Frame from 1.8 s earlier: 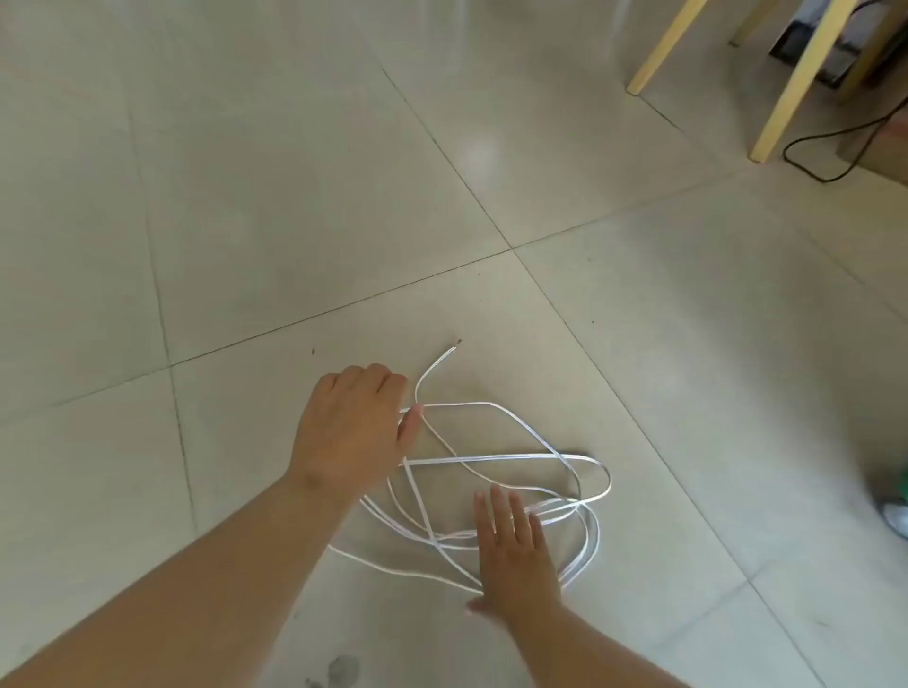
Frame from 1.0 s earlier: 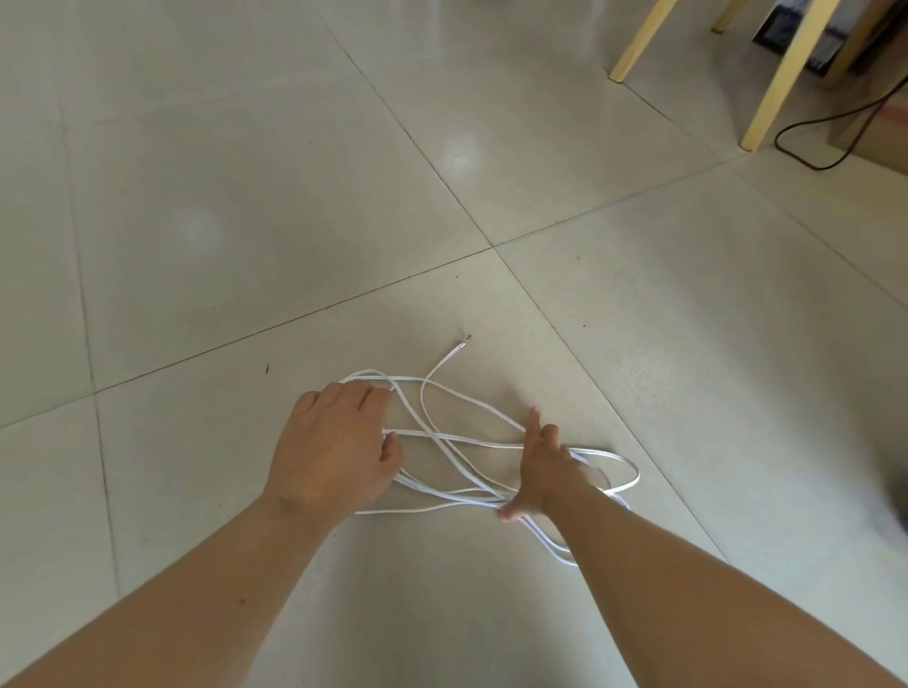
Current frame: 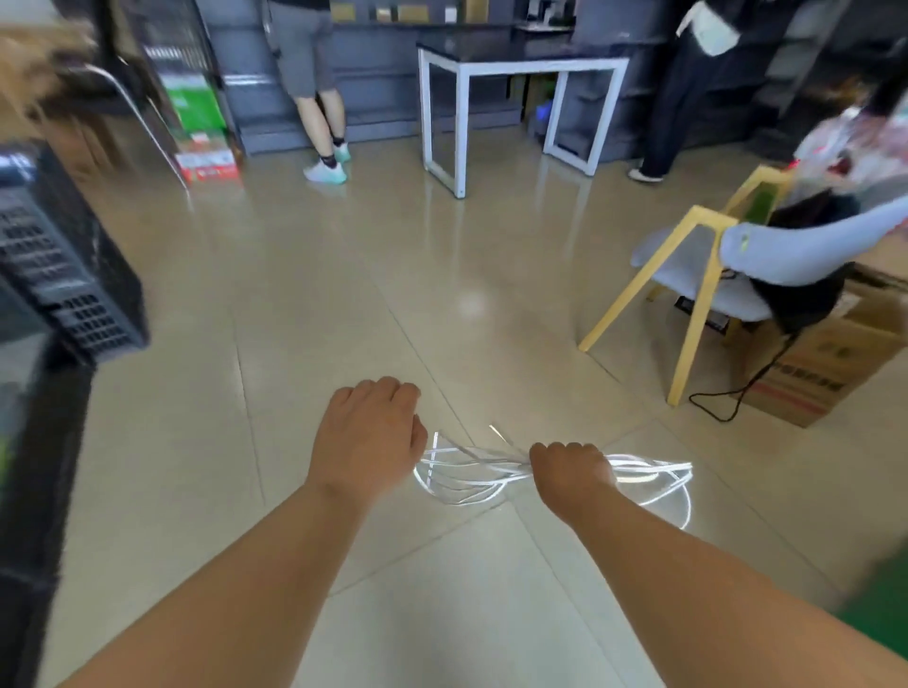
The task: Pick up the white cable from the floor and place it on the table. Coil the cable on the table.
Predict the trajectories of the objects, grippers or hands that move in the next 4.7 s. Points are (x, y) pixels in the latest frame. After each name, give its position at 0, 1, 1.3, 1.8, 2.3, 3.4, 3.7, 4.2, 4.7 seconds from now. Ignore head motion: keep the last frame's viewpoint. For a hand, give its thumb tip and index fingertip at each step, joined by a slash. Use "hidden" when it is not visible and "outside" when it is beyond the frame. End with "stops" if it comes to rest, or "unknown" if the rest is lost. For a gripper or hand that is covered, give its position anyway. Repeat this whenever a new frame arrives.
white cable: (525, 470) (573, 50) (555, 32) (569, 18) (578, 3) outside outside (500, 20) (500, 53)
left hand: (408, 419)/(400, 420) (483, 45)/(475, 44) (479, 19)/(471, 20) (519, 7)/(512, 11) outside outside outside (484, 4)/(480, 9) (483, 25)/(481, 29)
right hand: (549, 459)/(538, 452) (599, 51)/(584, 60) (576, 34)/(565, 40) (584, 22)/(578, 25) (589, 5)/(584, 9) outside outside (505, 18)/(502, 19) (512, 49)/(503, 50)

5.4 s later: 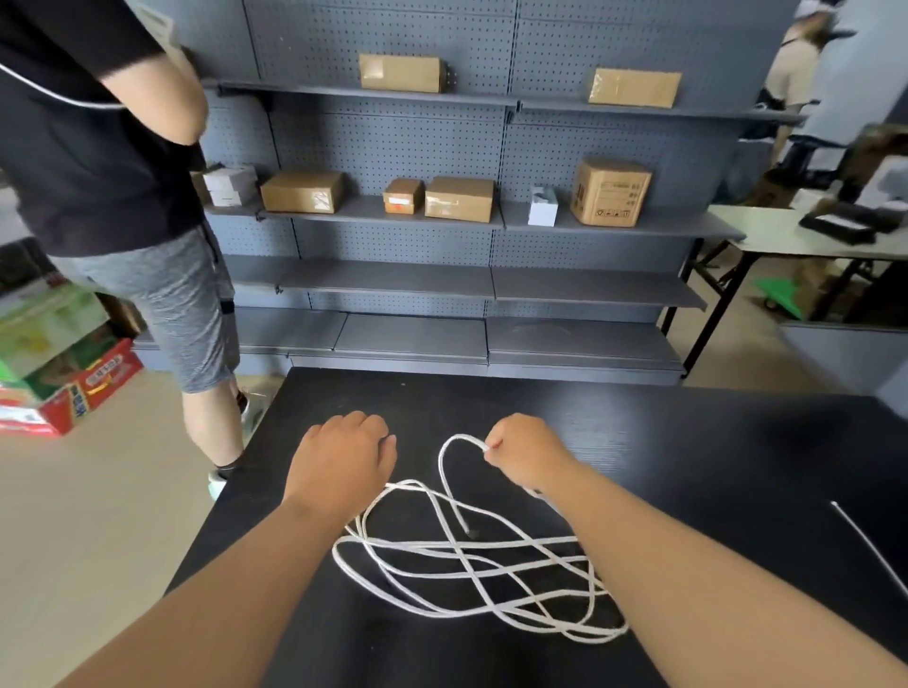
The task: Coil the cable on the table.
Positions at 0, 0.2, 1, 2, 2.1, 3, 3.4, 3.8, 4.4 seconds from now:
white cable: (472, 556) (490, 556) (602, 380) (498, 364) (489, 363) (487, 337) (484, 302) (478, 298) (480, 288)
left hand: (388, 428)/(384, 432) (425, 402)/(412, 377) (523, 250)/(509, 227) (529, 156)/(541, 174) (512, 147)/(531, 151) (466, 246)/(487, 254) (464, 185)/(493, 207) (467, 207)/(495, 189) (468, 170)/(480, 161)
right hand: (492, 452)/(500, 473) (511, 404)/(509, 411) (649, 181)/(644, 169) (574, 257)/(579, 258) (583, 256)/(600, 273) (678, 148)/(658, 178) (649, 183)/(635, 207) (628, 209)/(609, 226) (570, 262)/(555, 254)

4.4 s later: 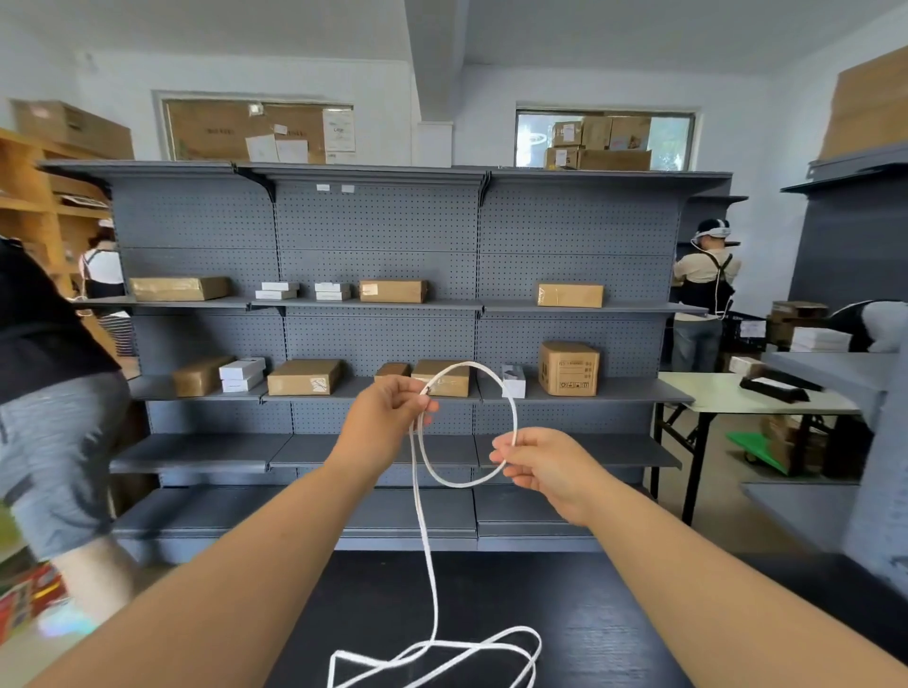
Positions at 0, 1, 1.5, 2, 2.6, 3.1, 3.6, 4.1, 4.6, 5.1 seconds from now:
white cable: (433, 477) (422, 501) (445, 482) (460, 448) (442, 448) (446, 478) (450, 474) (479, 465) (452, 448) (456, 491)
left hand: (422, 395)/(429, 391) (461, 400)/(459, 402) (457, 436)/(456, 431) (460, 427)/(460, 427) (438, 369)/(439, 372) (459, 387)/(454, 395) (468, 413)/(462, 419) (475, 443)/(475, 436) (445, 387)/(453, 379) (454, 391)/(460, 388)
right hand: (500, 452)/(490, 445) (468, 394)/(462, 398) (494, 376)/(488, 384) (529, 353)/(518, 354) (528, 396)/(520, 399) (484, 393)/(490, 398) (506, 384)/(515, 406) (543, 348)/(545, 377) (541, 398)/(531, 405) (493, 394)/(497, 384)

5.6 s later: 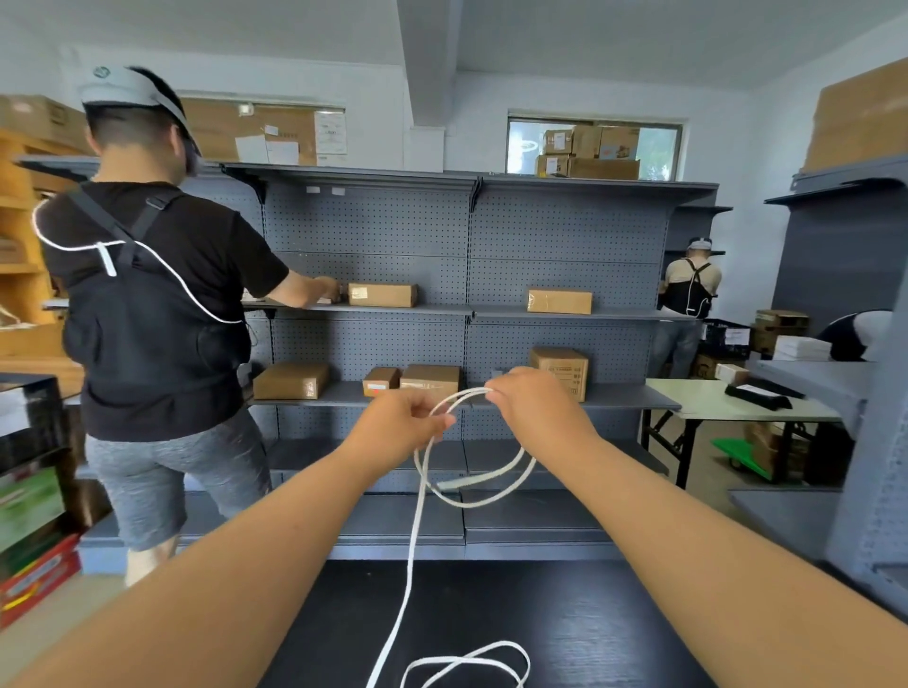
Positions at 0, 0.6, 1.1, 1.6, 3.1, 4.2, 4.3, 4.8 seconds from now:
white cable: (443, 485) (459, 488) (458, 479) (467, 477) (454, 508) (465, 490) (462, 492) (449, 506)
left hand: (451, 419)/(453, 417) (450, 427)/(463, 440) (446, 416)/(450, 416) (451, 433)/(457, 430) (450, 411)/(454, 413) (439, 457)/(465, 459) (437, 450)/(462, 454) (435, 453)/(446, 479)
right hand: (496, 390)/(496, 399) (517, 397)/(509, 398) (522, 394)/(499, 381) (520, 372)/(519, 376) (503, 399)/(504, 402) (514, 391)/(513, 404) (513, 394)/(511, 412) (508, 406)/(503, 422)

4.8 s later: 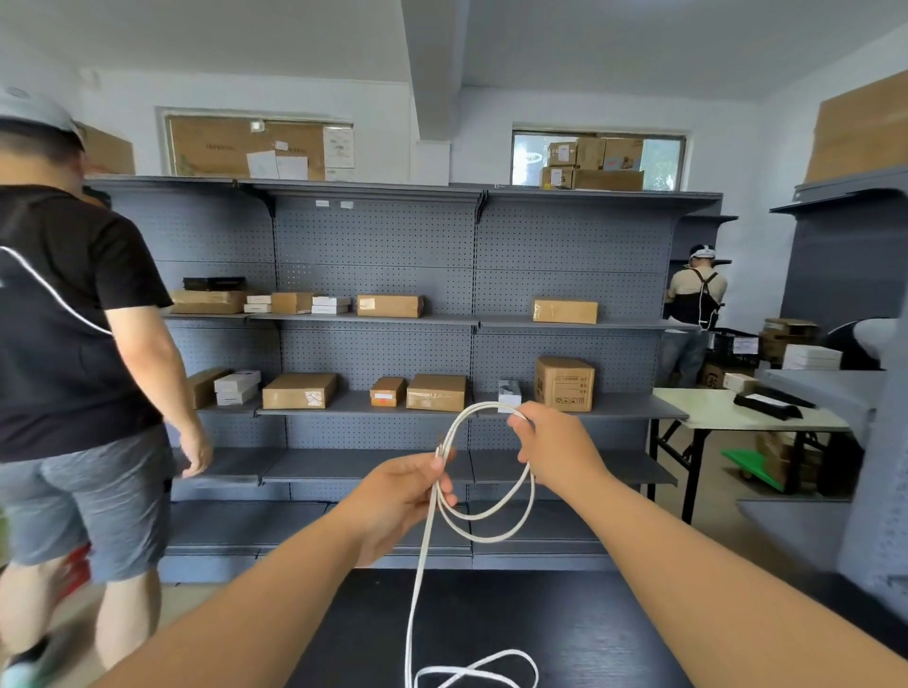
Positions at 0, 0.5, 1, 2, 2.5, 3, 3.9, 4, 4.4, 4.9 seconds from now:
white cable: (457, 511) (444, 500) (443, 498) (450, 488) (441, 479) (457, 513) (471, 485) (472, 482) (462, 473) (465, 488)
left hand: (443, 459)/(454, 484) (427, 439)/(438, 442) (417, 432)/(413, 440) (444, 417)/(443, 411) (451, 410)/(453, 414) (465, 445)/(463, 414) (451, 425)/(467, 431) (451, 422)/(469, 424) (448, 393)/(462, 383) (463, 394)/(474, 407)
right hand: (514, 413)/(510, 430) (504, 404)/(496, 420) (496, 410)/(489, 420) (504, 416)/(495, 412) (476, 402)/(472, 371) (477, 401)/(487, 411) (513, 383)/(513, 404) (525, 380)/(520, 396) (525, 403)/(511, 377) (499, 404)/(490, 404)

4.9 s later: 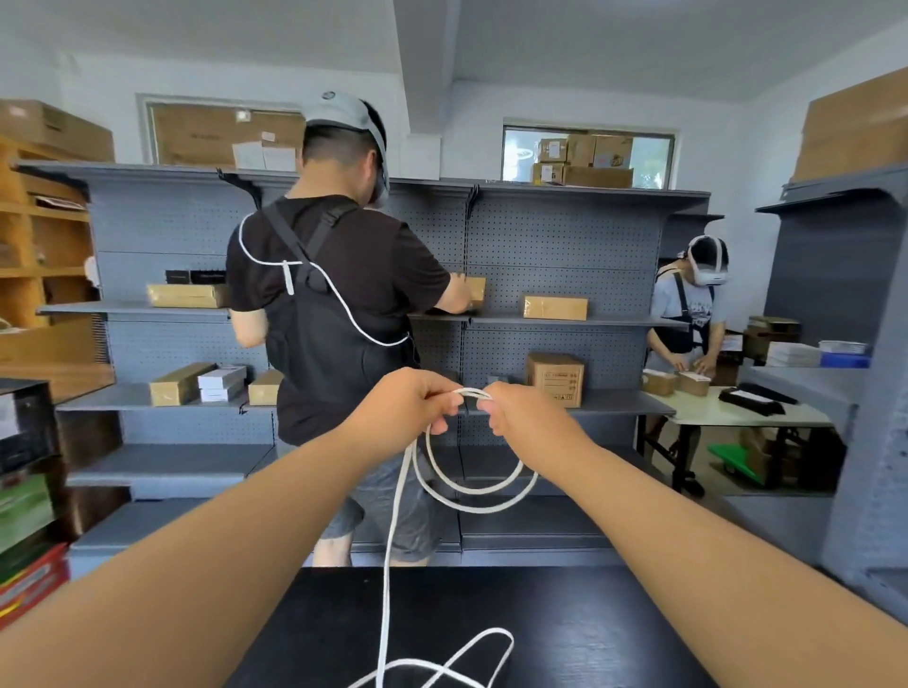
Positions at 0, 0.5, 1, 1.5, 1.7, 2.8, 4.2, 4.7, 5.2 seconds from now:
white cable: (457, 488) (473, 481) (478, 464) (457, 484) (456, 492) (483, 470) (463, 505) (483, 493) (489, 478)
left hand: (455, 392)/(467, 405) (465, 435)/(477, 437) (448, 409)/(466, 407) (457, 389)/(472, 384) (461, 394)/(478, 392) (451, 409)/(463, 421) (457, 393)/(469, 409) (437, 410)/(476, 447) (449, 442)/(461, 461)
right hand: (492, 401)/(482, 402) (517, 395)/(501, 395) (542, 403)/(520, 403) (501, 401)/(500, 379) (490, 404)/(487, 401) (550, 391)/(539, 396) (494, 410)/(490, 396) (526, 392)/(516, 401) (551, 391)/(535, 397)

